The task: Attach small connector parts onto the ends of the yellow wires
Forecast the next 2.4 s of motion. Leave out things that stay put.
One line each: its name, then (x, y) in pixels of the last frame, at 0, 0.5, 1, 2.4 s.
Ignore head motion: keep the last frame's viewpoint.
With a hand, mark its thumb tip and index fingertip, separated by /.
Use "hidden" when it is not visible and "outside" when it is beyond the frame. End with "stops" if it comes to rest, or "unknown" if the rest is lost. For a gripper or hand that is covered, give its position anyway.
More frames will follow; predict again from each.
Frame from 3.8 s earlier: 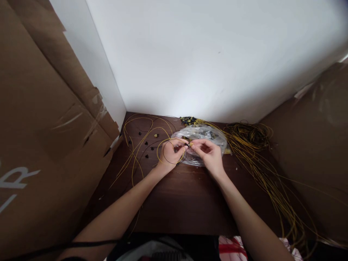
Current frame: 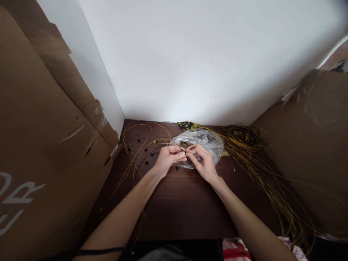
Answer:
right hand: (189, 154)/(187, 157) (190, 151)/(188, 149) (190, 153)/(190, 155) (188, 155)/(188, 157)

